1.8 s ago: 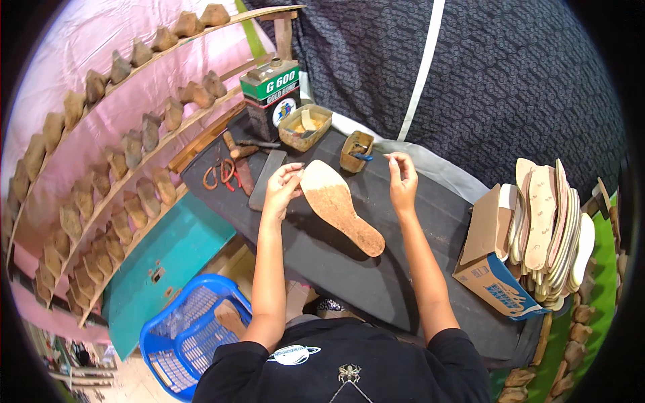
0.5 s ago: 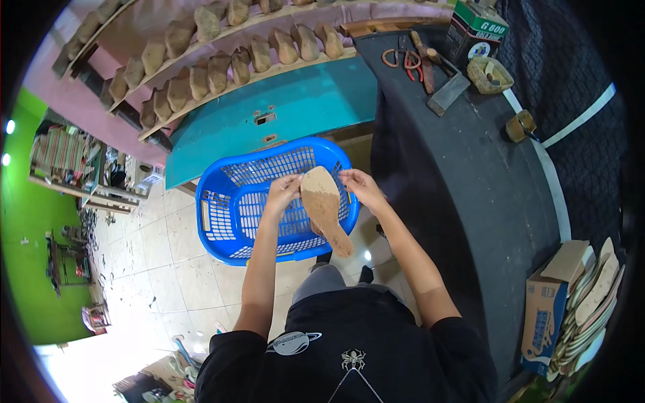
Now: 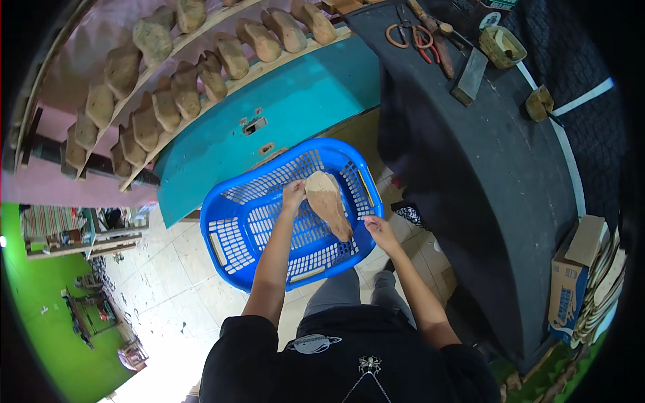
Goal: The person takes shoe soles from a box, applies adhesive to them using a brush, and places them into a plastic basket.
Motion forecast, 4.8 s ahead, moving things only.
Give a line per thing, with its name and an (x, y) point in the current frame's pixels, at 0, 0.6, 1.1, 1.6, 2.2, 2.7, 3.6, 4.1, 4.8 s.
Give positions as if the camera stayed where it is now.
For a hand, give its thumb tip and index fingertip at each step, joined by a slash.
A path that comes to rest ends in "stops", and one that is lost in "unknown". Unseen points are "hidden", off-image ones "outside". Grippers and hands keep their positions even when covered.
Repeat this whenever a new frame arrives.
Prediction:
tan shoe sole: (328, 205) (334, 204) (331, 204) (347, 215) (347, 215) hidden hidden hidden hidden
left hand: (305, 179)/(308, 180) (315, 187)/(317, 187) (315, 187)/(314, 187) (360, 185)/(361, 177) (541, 269)/(552, 263) (584, 330)/(591, 325) unknown
right hand: (367, 224)/(364, 217) (370, 223)/(373, 204) (366, 231)/(371, 209) (390, 234)/(399, 211) (530, 284)/(552, 274) (576, 343)/(583, 345) unknown

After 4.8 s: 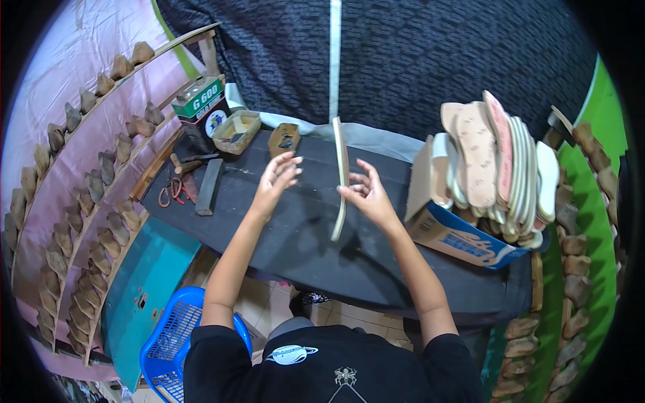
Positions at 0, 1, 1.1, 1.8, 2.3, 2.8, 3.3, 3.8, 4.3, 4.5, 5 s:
tan shoe sole with printed marks: (342, 178) (288, 206) stops
blue-handled glue brush: (285, 142) (285, 142) (285, 142) (291, 141) (295, 138) (283, 173) (269, 202) (279, 203) (282, 207) (275, 205) (275, 202)
left hand: (292, 170)/(291, 154) (244, 189)/(250, 188) (243, 190)/(250, 188) (243, 191)/(252, 190) (245, 192)/(252, 190) stops
right hand: (342, 190)/(359, 162) (293, 152)/(298, 137) (291, 153)/(298, 138) (291, 146)/(293, 142) (305, 141)/(302, 138) (302, 178)/(298, 176) (281, 215)/(279, 207) (293, 216)/(290, 208) (297, 217)/(293, 212) (291, 217)/(287, 210) (290, 214)/(287, 206)

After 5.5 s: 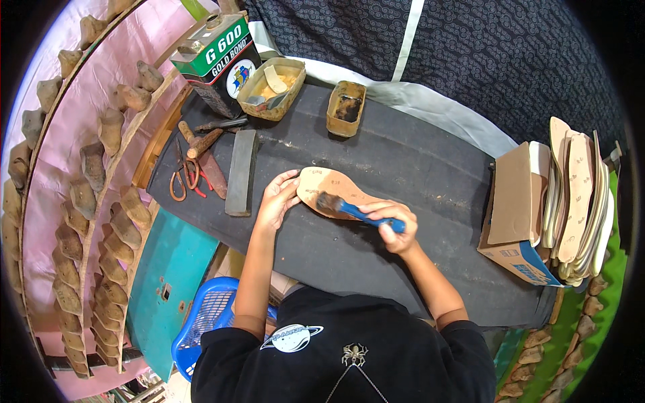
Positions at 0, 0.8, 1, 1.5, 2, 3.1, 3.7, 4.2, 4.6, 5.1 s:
blue-handled glue brush: (360, 214) (355, 211) (387, 217) (362, 204) (355, 196) (398, 195) (373, 103) (360, 102) (365, 101) (391, 146)
left hand: (298, 180)/(297, 173) (298, 180)/(298, 173) (298, 180)/(298, 172) (299, 181)/(298, 174) (300, 181)/(300, 173) (301, 179)/(299, 172) (296, 178)/(294, 170) (293, 177)/(292, 170) (296, 163)/(293, 155) (299, 156)/(295, 147)
right hand: (380, 224)/(375, 218) (376, 220)/(372, 214) (405, 219)/(399, 217) (380, 207)/(376, 205) (374, 199)/(371, 197) (415, 183)/(409, 189) (383, 107)/(381, 100) (359, 99)/(362, 96) (369, 100)/(371, 96) (421, 143)/(409, 142)

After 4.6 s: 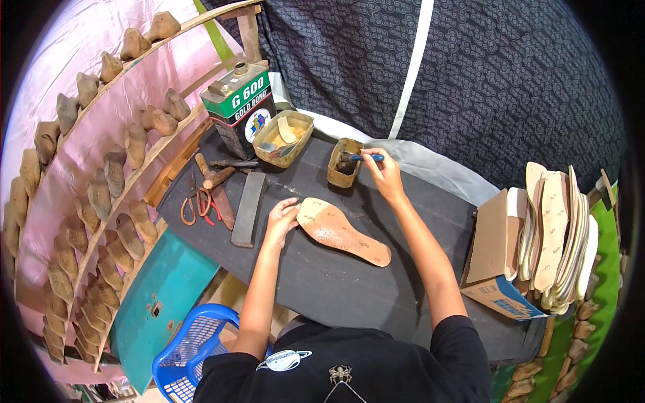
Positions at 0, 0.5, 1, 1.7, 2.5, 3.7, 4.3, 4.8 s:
blue-handled glue brush: (362, 157) (380, 196) (383, 231) (401, 235) (395, 230) (387, 232) (399, 241) (381, 240)
right hand: (365, 157)/(367, 153) (406, 194)/(396, 193) (397, 226)/(393, 228) (413, 222)/(408, 230) (419, 218)/(411, 224) (408, 222)/(401, 228) (414, 232)/(407, 237) (402, 234)/(397, 238)

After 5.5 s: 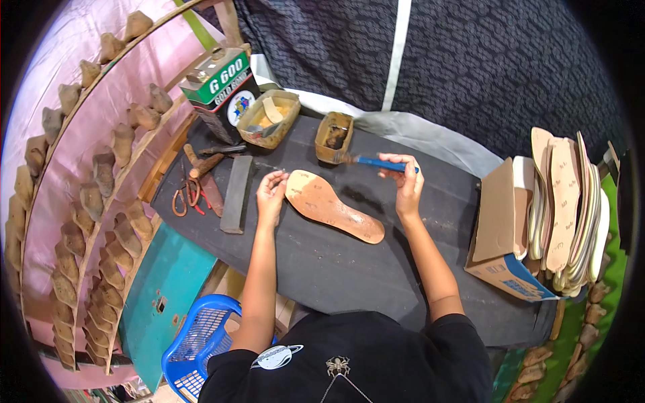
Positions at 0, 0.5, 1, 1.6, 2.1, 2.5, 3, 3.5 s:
blue-handled glue brush: (375, 162) (345, 127) (344, 132) (367, 139) (364, 220) (358, 230) (365, 235) (387, 240)
right hand: (408, 161)/(392, 161) (349, 118)/(350, 120) (351, 126)/(351, 129) (409, 136)/(387, 137) (398, 225)/(382, 218) (381, 243)/(373, 231) (389, 253)/(382, 240) (411, 257)/(402, 245)

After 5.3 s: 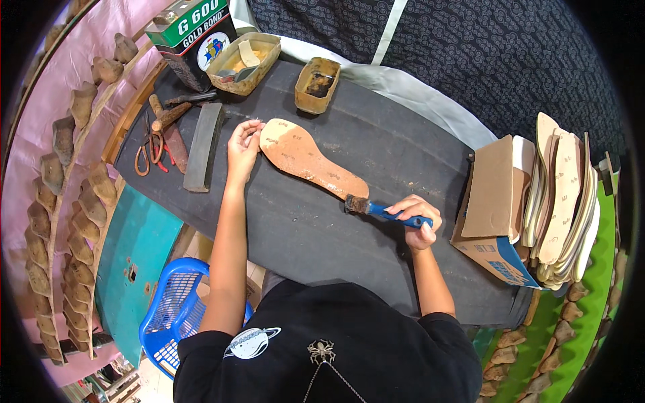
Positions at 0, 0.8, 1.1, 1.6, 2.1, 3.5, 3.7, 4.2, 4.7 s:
tan shoe sole with printed marks: (311, 165) (310, 163) (310, 163) (312, 161) (310, 162) (309, 158) (309, 153) (315, 142) (303, 141)
blue-handled glue brush: (386, 213) (403, 189) (380, 125) (338, 78) (329, 81) (328, 84) (331, 84) (326, 85) (322, 90)
left hand: (258, 131)/(258, 122) (259, 131)/(259, 121) (258, 131)/(257, 122) (261, 132)/(260, 123) (261, 131)/(260, 122) (258, 127)/(251, 117) (260, 119)/(252, 109) (272, 102)/(265, 94) (258, 100)/(249, 91)
right hand: (422, 225)/(402, 218) (448, 196)/(426, 189) (425, 139)/(402, 127) (340, 81)/(340, 76) (333, 80)/(334, 81) (326, 92)/(331, 78) (327, 93)/(332, 79) (327, 97)/(324, 88) (343, 80)/(340, 74)

